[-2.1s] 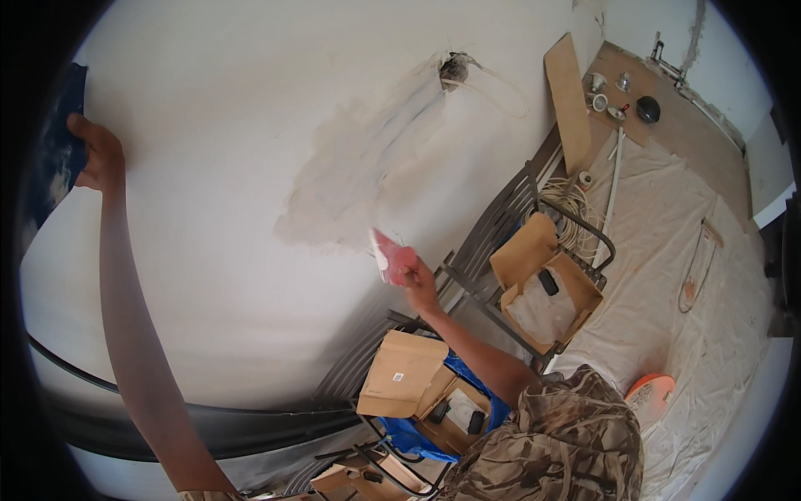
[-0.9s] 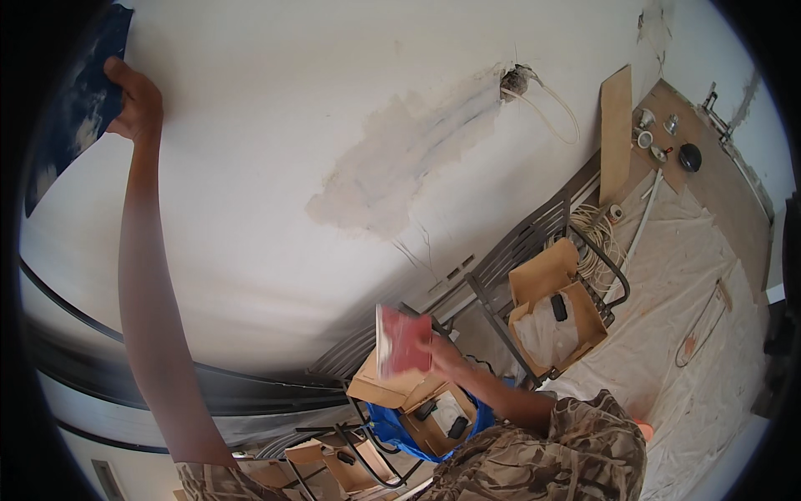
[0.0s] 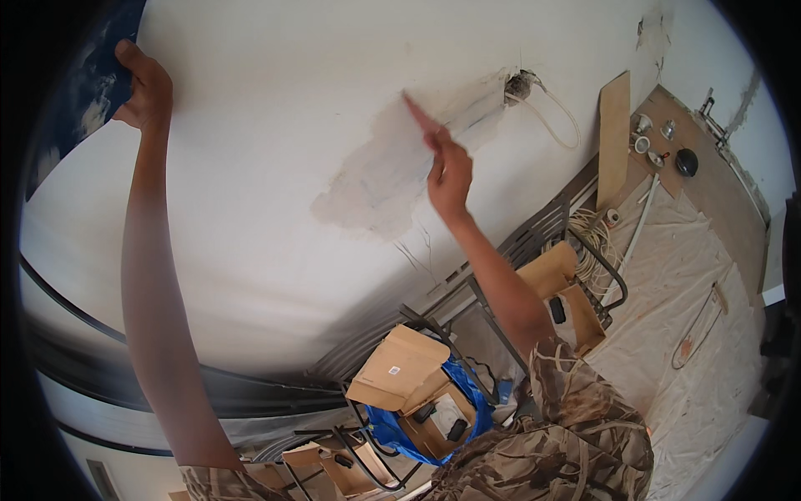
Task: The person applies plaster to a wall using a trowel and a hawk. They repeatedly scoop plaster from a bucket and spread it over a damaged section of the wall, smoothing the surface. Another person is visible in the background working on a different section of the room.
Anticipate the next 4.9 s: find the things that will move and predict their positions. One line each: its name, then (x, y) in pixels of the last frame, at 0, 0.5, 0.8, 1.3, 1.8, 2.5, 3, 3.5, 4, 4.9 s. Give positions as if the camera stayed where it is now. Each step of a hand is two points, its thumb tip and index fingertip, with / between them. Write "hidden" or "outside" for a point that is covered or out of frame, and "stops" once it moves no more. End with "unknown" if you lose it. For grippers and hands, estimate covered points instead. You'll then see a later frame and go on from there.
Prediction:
blue plastic scraper: (78, 94) (85, 90) (83, 87) (74, 128) (72, 118) (430, 46) (620, 414) (648, 409) (673, 404) hidden
red plastic scraper: (422, 116) (423, 109) (382, 213) (484, 119) (349, 299) (702, 395) (622, 489) outside (644, 500) hidden
right hand: (439, 157)/(433, 139) (444, 149)/(438, 134) (411, 227)/(398, 208) (493, 146)/(494, 132) (372, 320)/(361, 300) (700, 399)/(708, 381) (628, 469)/(642, 462) outside outside unknown

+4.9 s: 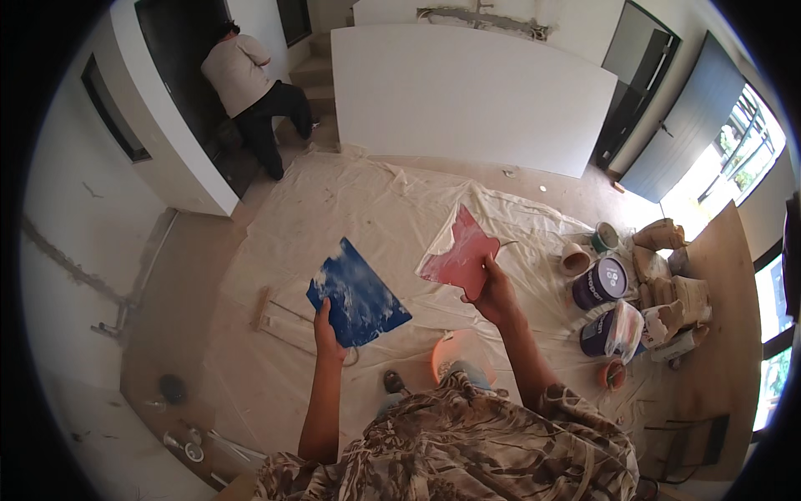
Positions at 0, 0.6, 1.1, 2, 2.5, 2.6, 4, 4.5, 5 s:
blue plastic scraper: (358, 296) (363, 287) (358, 289) (369, 215) (399, 138) (404, 111) (392, 43) outside outside
red plastic scraper: (461, 253) (407, 294) (398, 287) (454, 251) (458, 187) (462, 161) (419, 42) outside outside
left hand: (333, 301)/(345, 293) (335, 290)/(345, 283) (333, 282)/(342, 275) (349, 223)/(358, 214) (380, 149)/(387, 145) (385, 122)/(391, 119) (369, 60)/(383, 45) outside outside
right hand: (493, 258)/(474, 256) (412, 297)/(402, 283) (403, 297)/(398, 280) (460, 260)/(461, 253) (467, 192)/(466, 187) (470, 168)/(470, 164) (429, 48)/(431, 43) outside outside

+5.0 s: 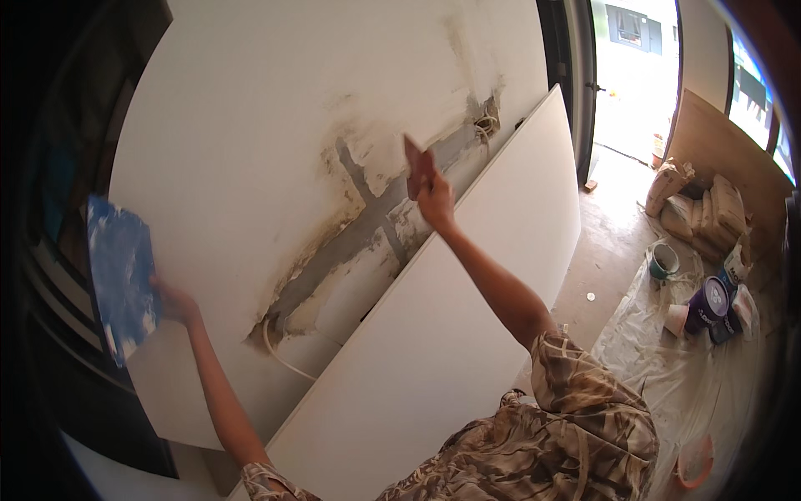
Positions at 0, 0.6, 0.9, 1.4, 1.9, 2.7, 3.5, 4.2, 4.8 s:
blue plastic scraper: (123, 276) (123, 288) (124, 293) (129, 293) (149, 291) (133, 289) stops
red plastic scraper: (417, 164) (356, 146) (340, 201) (381, 211) (440, 182) (423, 223) (324, 238) (400, 218) (428, 187)
left hand: (155, 275)/(146, 274) (157, 282)/(156, 274) (156, 289)/(151, 282) (163, 283)/(155, 281) (173, 279)/(156, 279) (166, 269)/(152, 274) (172, 273)/(155, 275) (168, 275)/(153, 276) (165, 277)/(151, 280)
right hand: (423, 178)/(419, 167) (368, 186)/(360, 163) (366, 207)/(349, 193) (408, 220)/(387, 211) (451, 194)/(445, 184) (439, 222)/(433, 221) (344, 251)/(332, 232) (426, 228)/(409, 219) (427, 192)/(421, 177)

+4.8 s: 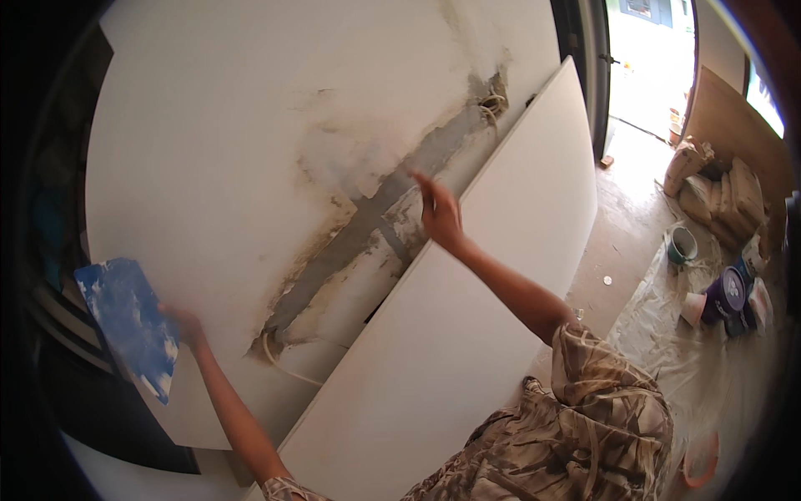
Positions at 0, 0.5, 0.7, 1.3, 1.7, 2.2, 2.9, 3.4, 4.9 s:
blue plastic scraper: (130, 322) (131, 320) (128, 320) (128, 327) (134, 322) (127, 331) (129, 328) (133, 331) (388, 439)
red plastic scraper: (423, 185) (389, 212) (460, 180) (510, 131) (484, 106) (497, 113) (469, 161) (486, 177) (480, 328)
left hand: (161, 303)/(150, 305) (160, 303)/(150, 304) (161, 300)/(151, 301) (157, 307)/(145, 309) (154, 302)/(142, 304) (150, 307)/(138, 307) (156, 308)/(139, 313) (162, 309)/(147, 311) (430, 458)/(425, 449)
right hand: (423, 191)/(414, 175) (420, 232)/(410, 216) (471, 191)/(470, 181) (518, 142)/(516, 136) (477, 136)/(478, 120) (506, 128)/(505, 120) (477, 169)/(473, 166) (501, 181)/(496, 179) (502, 323)/(491, 321)

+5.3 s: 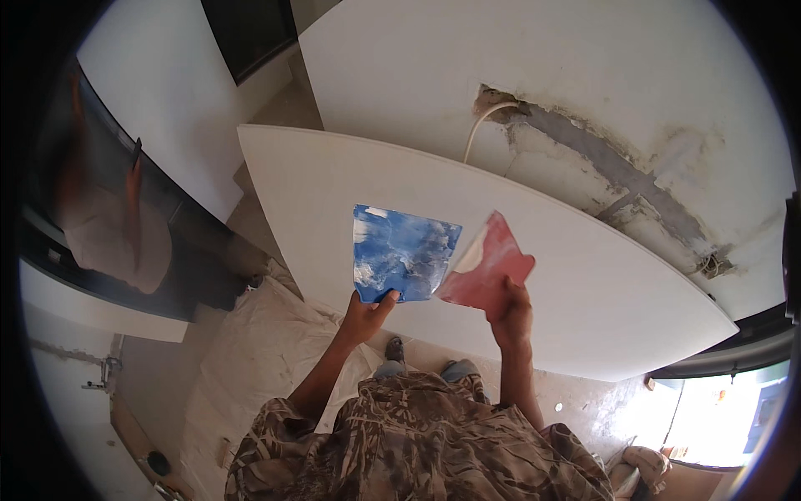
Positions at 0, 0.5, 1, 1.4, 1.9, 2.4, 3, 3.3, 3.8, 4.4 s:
blue plastic scraper: (402, 254) (368, 254) (294, 316) (246, 374) (227, 408) (144, 379) (111, 384) (103, 401) (101, 443) outside
red plastic scraper: (487, 267) (468, 230) (394, 242) (287, 310) (219, 361) (142, 340) (109, 355) (101, 378) (98, 423) (123, 486)
left hand: (392, 296)/(390, 280) (377, 284)/(359, 270) (301, 323)/(296, 323) (267, 376)/(260, 382) (238, 404)/(239, 408) (151, 372)/(153, 374) (116, 373)/(118, 371) (105, 391)/(108, 388) (98, 425)/(101, 427) (125, 487)/(130, 490)
right hand: (512, 283)/(503, 273) (482, 235)/(466, 228) (412, 243)/(408, 247) (302, 302)/(294, 307) (223, 342)/(222, 351) (147, 328)/(149, 332) (111, 346)/(112, 346) (99, 367)/(103, 367) (97, 413)/(100, 414) (116, 473)/(121, 474)

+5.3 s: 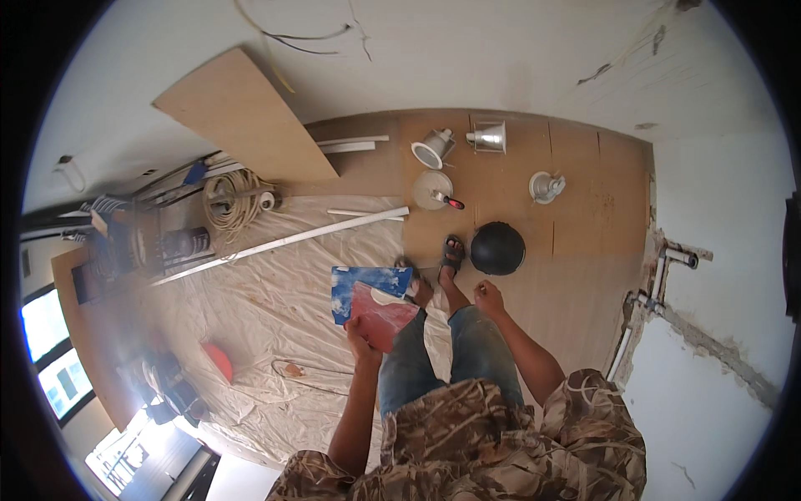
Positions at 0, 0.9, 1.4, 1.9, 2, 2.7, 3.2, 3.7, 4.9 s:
blue plastic scraper: (357, 286) (384, 243) (391, 241) (390, 243) (391, 241) (387, 242) (385, 239) (374, 246) (385, 239)
red plastic scraper: (380, 316) (409, 251) (414, 249) (414, 249) (414, 247) (412, 249) (411, 249) (400, 253) (410, 249)
putty knife with red and black handle: (449, 200) (446, 197) (434, 172) (431, 183) (429, 175) (437, 177) (426, 186) (424, 192) (428, 202)
left hand: (354, 316)/(360, 311) (396, 258)/(400, 256) (400, 255)/(404, 253) (400, 255)/(403, 255) (400, 254)/(403, 254) (398, 253)/(401, 252) (398, 251)/(398, 250) (391, 254)/(389, 256) (395, 251)/(392, 249)
right hand: (477, 286)/(479, 287) (458, 209)/(461, 201) (444, 180)/(441, 177) (445, 189)/(440, 186) (443, 182)/(438, 179) (449, 181)/(449, 178) (437, 190)/(438, 188) (435, 196)/(434, 194) (445, 204)/(441, 199)

